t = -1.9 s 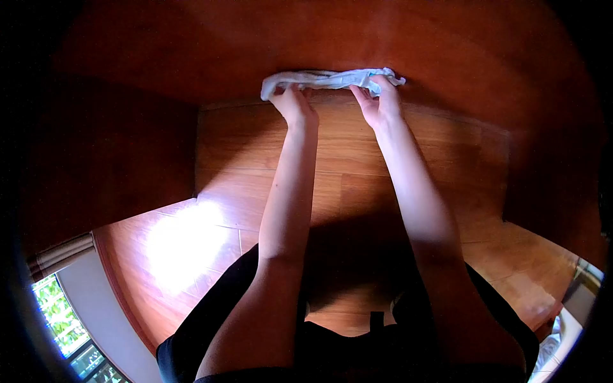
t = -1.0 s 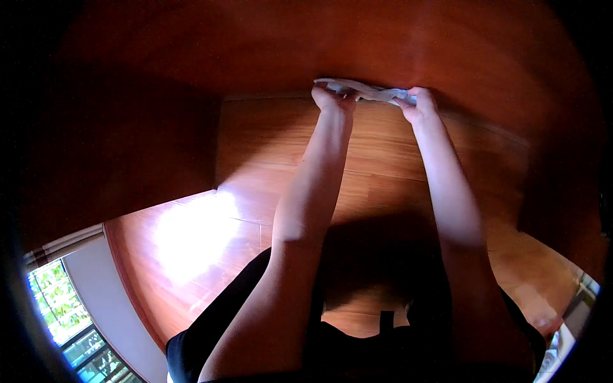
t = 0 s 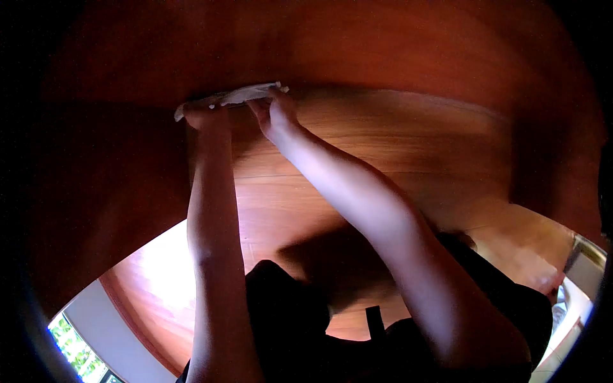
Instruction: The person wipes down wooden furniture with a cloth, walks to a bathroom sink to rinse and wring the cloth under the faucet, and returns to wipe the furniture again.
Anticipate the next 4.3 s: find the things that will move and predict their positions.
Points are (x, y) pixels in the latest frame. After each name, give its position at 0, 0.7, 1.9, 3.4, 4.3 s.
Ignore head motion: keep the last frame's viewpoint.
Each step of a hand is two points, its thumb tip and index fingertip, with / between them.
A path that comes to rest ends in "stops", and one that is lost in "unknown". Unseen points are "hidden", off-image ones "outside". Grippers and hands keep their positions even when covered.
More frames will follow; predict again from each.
white cleaning cloth: (233, 97) (397, 116) (377, 186) (469, 182) (515, 212)
left hand: (181, 98)/(189, 87) (310, 122)/(314, 115) (365, 162)/(378, 149) (466, 163)/(475, 141) (580, 182)/(594, 186)
right hand: (269, 87)/(263, 82) (445, 131)/(436, 106) (394, 207)/(388, 196) (479, 177)/(462, 164) (531, 229)/(519, 204)

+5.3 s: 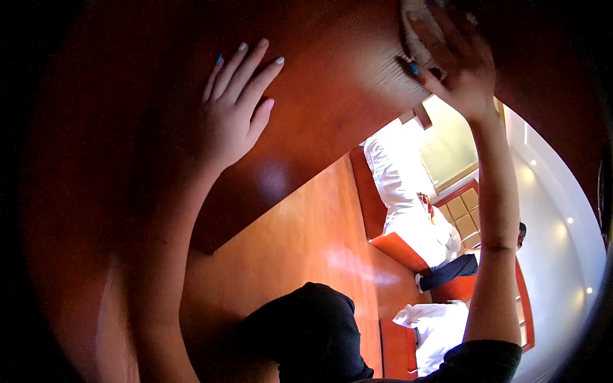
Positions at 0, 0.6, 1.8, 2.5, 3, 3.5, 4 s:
white cleaning cloth: (431, 38) (270, 144) (241, 30) outside outside (157, 223) hidden
left hand: (264, 98)/(277, 62) (194, 109)/(199, 83) (207, 111)/(205, 93) (205, 112)/(205, 101) (181, 158)/(180, 128) (116, 210)/(109, 185) (96, 211)/(95, 194)
right hand: (408, 67)/(414, 15) (269, 185)/(240, 161) (221, 54)/(219, 17) outside (369, 11)/outside (159, 236)/(130, 214) unknown

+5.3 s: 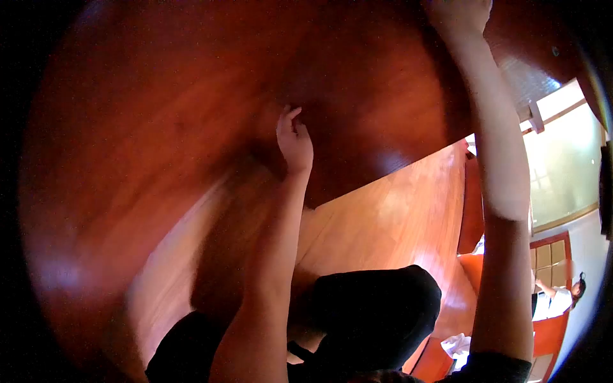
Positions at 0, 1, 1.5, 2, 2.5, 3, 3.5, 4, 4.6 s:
white cleaning cloth: hidden (287, 118) (300, 127) (312, 135) (382, 129) (387, 136) (322, 181) (471, 138) (313, 182)
left hand: (301, 127)/(303, 114) (276, 148)/(279, 140) (322, 157)/(323, 134) (303, 151)/(303, 130) (329, 162)/(335, 142) (341, 152)/(354, 135) (319, 172)/(328, 158) (325, 179)/(335, 165) (287, 182)/(290, 171)
right hand: outside (292, 138)/(286, 120) (450, 72)/(454, 44) (321, 157)/(313, 136) (378, 162)/(378, 135) (387, 168)/(384, 145) (327, 200)/(319, 182) (456, 139)/(459, 121) (325, 198)/(314, 183)

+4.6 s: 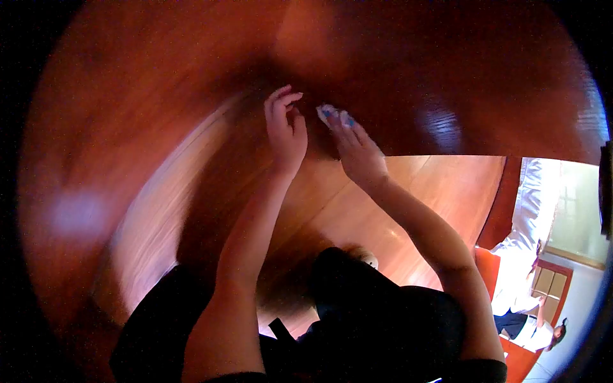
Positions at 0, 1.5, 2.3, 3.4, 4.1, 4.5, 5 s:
white cleaning cloth: (333, 119) (276, 68) hidden (356, 132) (498, 211) hidden hidden
left hand: (292, 113)/(299, 97) (262, 155)/(263, 145) (326, 157)/(329, 150) (384, 167)/(393, 162) (575, 259)/(584, 255) unknown
right hand: (347, 146)/(335, 121) (275, 89)/(267, 77) unknown

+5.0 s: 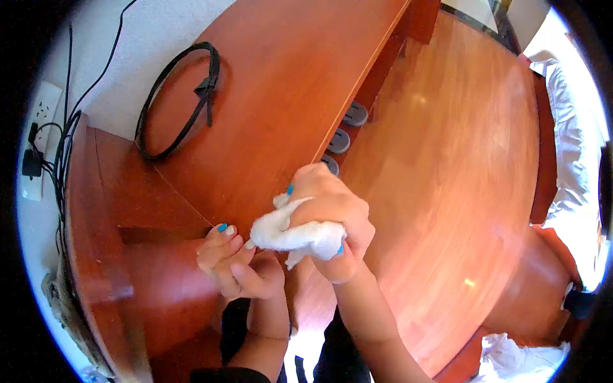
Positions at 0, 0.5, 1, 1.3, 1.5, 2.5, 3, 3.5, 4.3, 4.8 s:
white cleaning cloth: (295, 233) (477, 231) hidden hidden hidden hidden hidden hidden hidden hidden
left hand: (237, 264)/(248, 249) (288, 328)/(320, 315) unknown
right hand: (323, 246)/(296, 219) (547, 225)/(479, 164) unknown

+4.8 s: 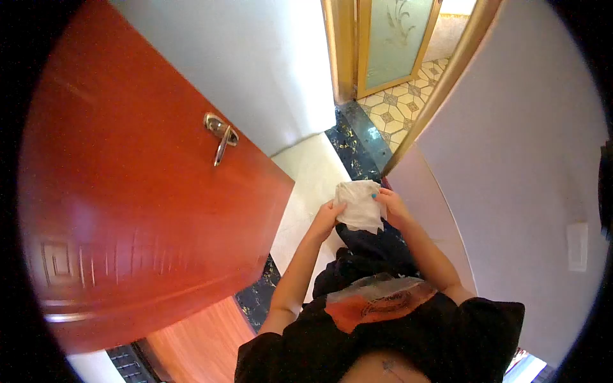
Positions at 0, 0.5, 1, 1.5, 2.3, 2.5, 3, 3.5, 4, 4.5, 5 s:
white cleaning cloth: (359, 205) (350, 70) (406, 32) (449, 46) (509, 67) (521, 75) (539, 102) (552, 141) (547, 180) (527, 187) (524, 184)
left hand: (346, 202)/(349, 199) (341, 66)/(343, 71) (401, 25)/(404, 29) (444, 40)/(447, 40) (509, 61)/(508, 65) (522, 70)/(521, 75) (542, 97)/(540, 103) (556, 139)/(554, 142) (552, 186)/(544, 186) (531, 196)/(524, 193) (528, 193)/(520, 190)
right hand: (375, 195)/(368, 189) (364, 66)/(363, 67) (417, 38)/(417, 39) (455, 51)/(456, 53) (512, 73)/(513, 75) (524, 80)/(524, 83) (538, 107)/(539, 109) (549, 143)/(548, 147) (542, 175)/(545, 177) (534, 191)/(533, 197) (533, 191)/(533, 197)

